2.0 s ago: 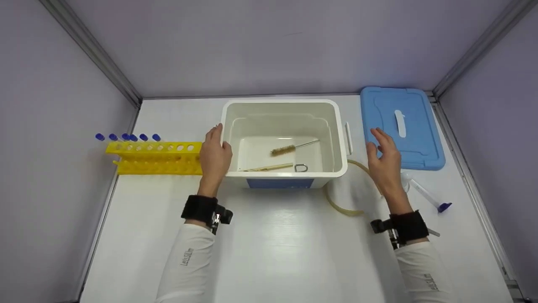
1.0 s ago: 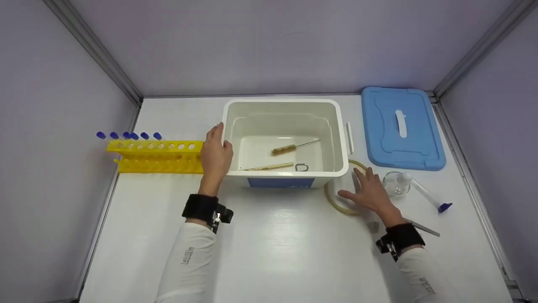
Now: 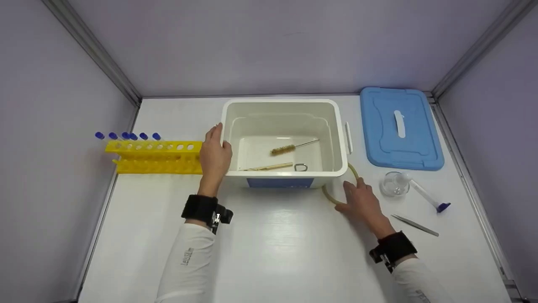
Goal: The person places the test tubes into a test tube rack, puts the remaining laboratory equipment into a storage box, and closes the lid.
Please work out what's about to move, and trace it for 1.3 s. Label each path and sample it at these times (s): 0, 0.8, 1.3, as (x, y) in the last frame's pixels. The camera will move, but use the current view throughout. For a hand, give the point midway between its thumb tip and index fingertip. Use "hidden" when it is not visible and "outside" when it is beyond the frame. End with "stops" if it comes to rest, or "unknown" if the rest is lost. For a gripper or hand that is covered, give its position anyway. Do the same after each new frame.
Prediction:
yellowish rubber tubing: (329, 196) (354, 171) (358, 171)
right hand: (340, 194) (360, 189) (367, 179)

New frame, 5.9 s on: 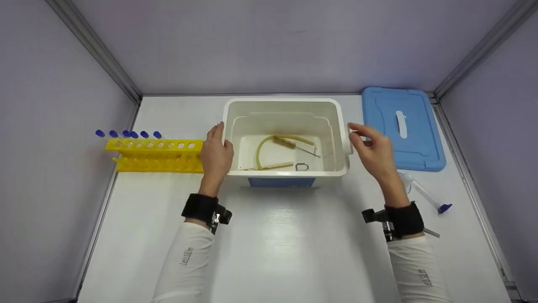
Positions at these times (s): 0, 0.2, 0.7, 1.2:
right hand: (350, 129) (374, 129) (414, 146) (412, 161)

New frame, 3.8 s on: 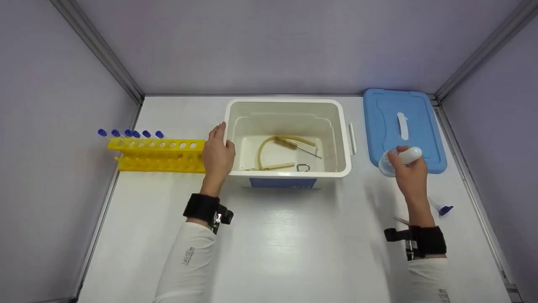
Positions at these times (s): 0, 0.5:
glass alcohol lamp with white cap: (398, 160) (384, 148)
right hand: (391, 150) (375, 140)

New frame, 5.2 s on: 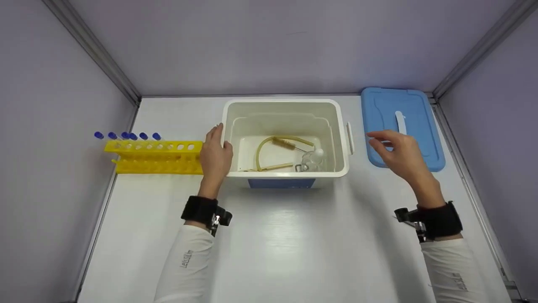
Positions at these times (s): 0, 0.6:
right hand: (368, 138) (396, 155)

